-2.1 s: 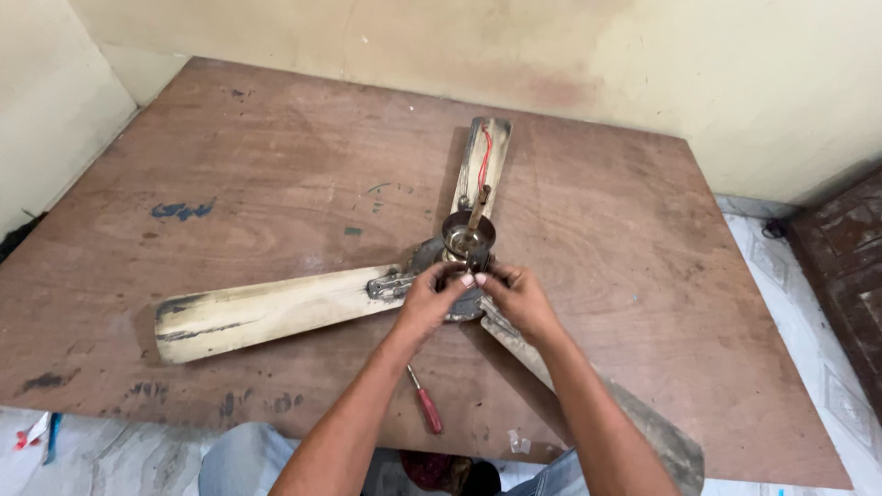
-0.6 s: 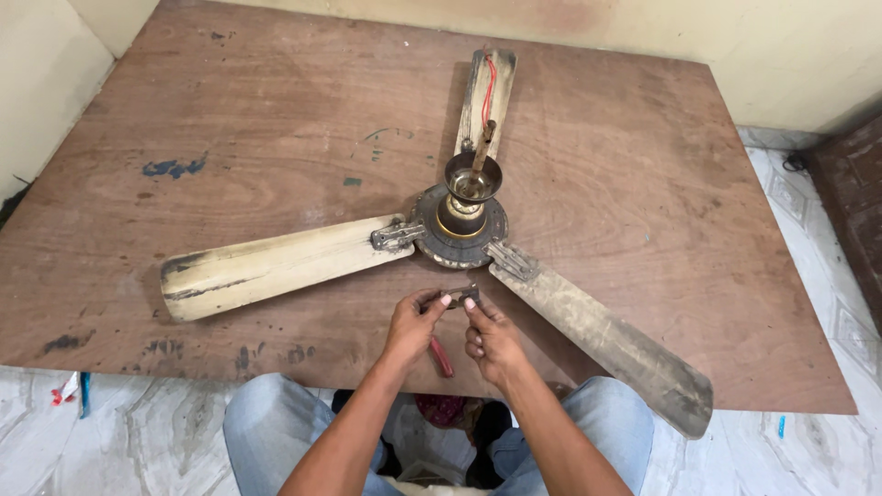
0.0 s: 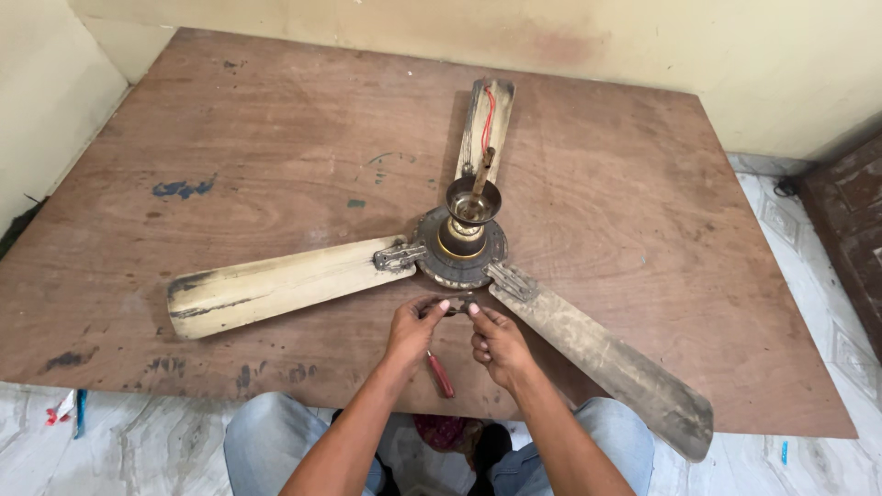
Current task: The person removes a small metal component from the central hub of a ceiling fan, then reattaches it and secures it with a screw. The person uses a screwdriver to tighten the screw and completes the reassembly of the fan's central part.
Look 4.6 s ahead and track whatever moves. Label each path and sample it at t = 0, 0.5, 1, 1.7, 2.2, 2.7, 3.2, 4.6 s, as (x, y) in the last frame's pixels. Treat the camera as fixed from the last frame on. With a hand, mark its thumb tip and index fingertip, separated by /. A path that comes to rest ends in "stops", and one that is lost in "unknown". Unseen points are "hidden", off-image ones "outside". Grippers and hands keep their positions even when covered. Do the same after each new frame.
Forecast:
small dark metal bracket: (459, 303) (468, 276) (468, 258) (471, 245) (475, 225) (472, 236) (471, 326) (465, 344)
left hand: (448, 304)/(447, 301) (453, 273)/(452, 268) (455, 245)/(457, 259) (458, 234)/(462, 240) (464, 216)/(468, 208) (457, 220)/(464, 237) (460, 331)/(462, 342) (437, 260)/(433, 255)
right hand: (474, 306)/(470, 312) (475, 291)/(486, 266) (483, 259)/(480, 258) (489, 241)/(488, 246) (486, 224)/(481, 221) (485, 238)/(482, 236) (477, 312)/(480, 320) (507, 254)/(505, 248)

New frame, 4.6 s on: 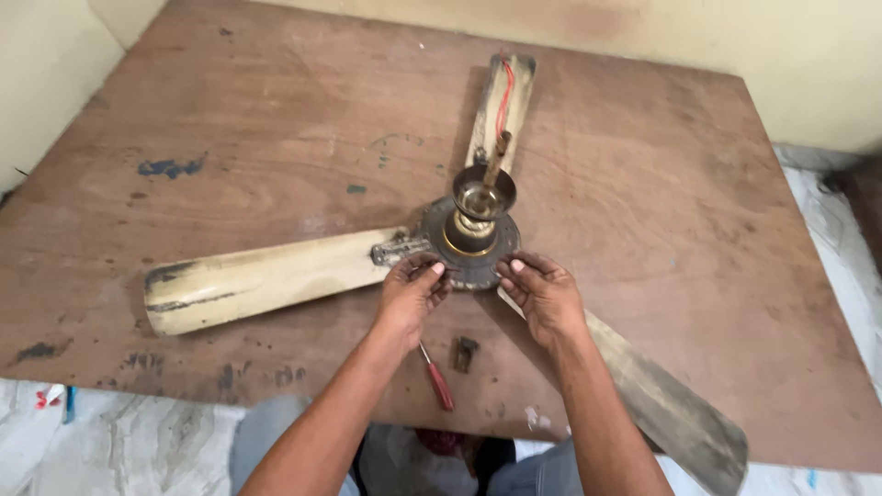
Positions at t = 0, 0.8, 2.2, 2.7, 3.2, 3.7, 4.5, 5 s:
small metal bolt: (441, 270) (447, 214) (460, 219) (462, 221) stops
left hand: (438, 267)/(434, 261) (436, 215)/(434, 209) (450, 220)/(447, 216) (451, 220)/(449, 216) (457, 222)/(457, 215) (456, 220)/(456, 214) (449, 218)/(449, 215) (456, 223)/(454, 218)
right hand: (517, 263)/(515, 255) (494, 222)/(491, 216) (472, 225)/(474, 221) (472, 228)/(473, 223) (473, 227)/(474, 217) (474, 230)/(475, 217) (484, 224)/(484, 215) (472, 231)/(472, 222)

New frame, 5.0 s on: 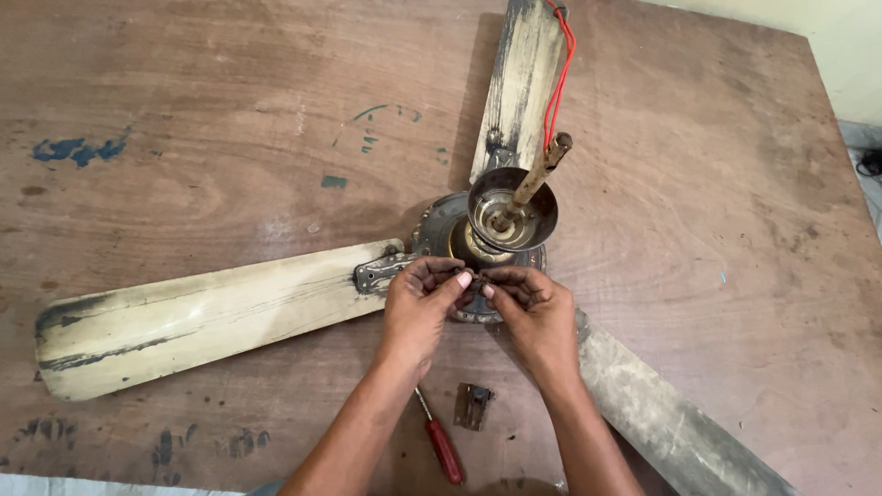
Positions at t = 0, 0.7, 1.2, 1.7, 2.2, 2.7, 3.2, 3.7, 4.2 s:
left hand: (464, 275)/(461, 266) (463, 274)/(461, 269) (469, 278)/(467, 265) (467, 277)/(464, 263) (469, 276)/(464, 262) (468, 278)/(464, 264) (471, 276)/(468, 262) (364, 237)/(350, 236) (354, 252)/(342, 251)
right hand: (488, 289)/(488, 275) (491, 288)/(491, 269) (498, 277)/(490, 286) (492, 288)/(490, 272) (495, 285)/(493, 269) (491, 283)/(485, 280) (497, 271)/(486, 291) (513, 341)/(568, 275) (525, 357)/(552, 292)

